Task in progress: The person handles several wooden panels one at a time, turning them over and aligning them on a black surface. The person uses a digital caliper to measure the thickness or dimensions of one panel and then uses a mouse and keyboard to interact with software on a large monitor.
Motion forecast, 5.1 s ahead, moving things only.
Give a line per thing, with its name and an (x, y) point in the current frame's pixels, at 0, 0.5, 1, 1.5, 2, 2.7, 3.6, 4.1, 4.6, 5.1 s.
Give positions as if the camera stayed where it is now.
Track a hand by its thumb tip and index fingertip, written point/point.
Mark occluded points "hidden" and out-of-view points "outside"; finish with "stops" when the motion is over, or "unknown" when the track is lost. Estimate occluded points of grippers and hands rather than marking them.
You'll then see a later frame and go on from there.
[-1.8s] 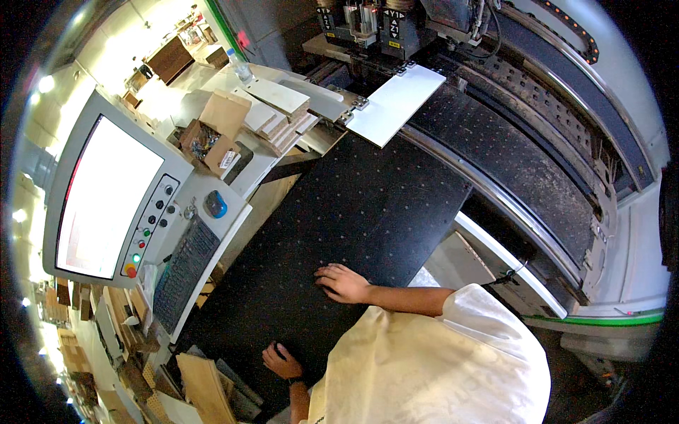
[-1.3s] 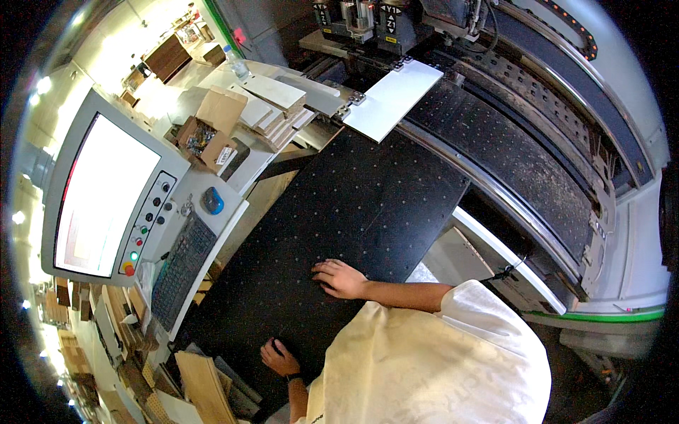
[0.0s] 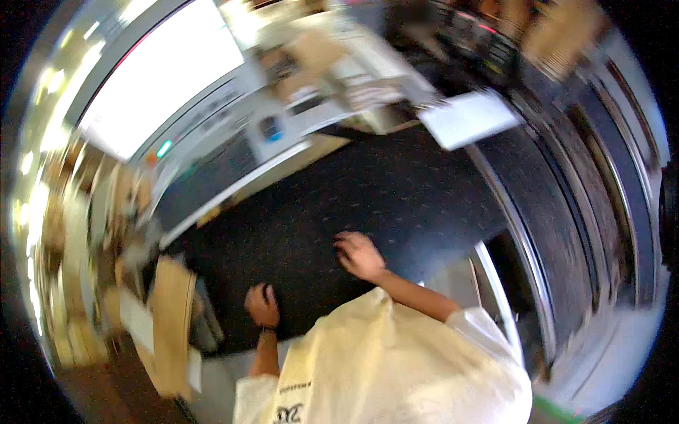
left hand: (271, 286)/(265, 283) (280, 276)/(273, 273) (278, 274)/(272, 273) (267, 281)/(262, 279) stops
right hand: (344, 254)/(339, 243) (355, 244)/(349, 233) (356, 246)/(352, 235) (345, 252)/(344, 243) stops

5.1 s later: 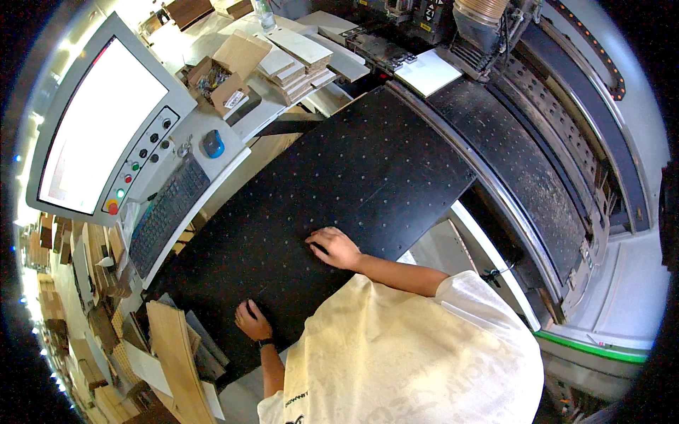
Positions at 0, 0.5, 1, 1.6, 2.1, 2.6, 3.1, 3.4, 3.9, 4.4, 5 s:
left hand: (251, 302)/(246, 302) (250, 302)/(246, 302) (250, 302)/(246, 302) (249, 301)/(246, 301) (254, 299)/(250, 299) (255, 301)/(252, 301) (254, 304)/(250, 304) (261, 293)/(254, 294) (264, 297)/(259, 295) (254, 314)/(252, 312) (252, 314)/(254, 314)
right hand: (314, 248)/(310, 241) (313, 248)/(309, 240) (313, 248)/(309, 241) (312, 248)/(308, 240) (316, 245)/(312, 238) (317, 247)/(313, 240) (314, 247)/(308, 240) (333, 235)/(325, 227) (322, 242)/(314, 234) (296, 288)/(289, 284) (295, 290)/(288, 283)

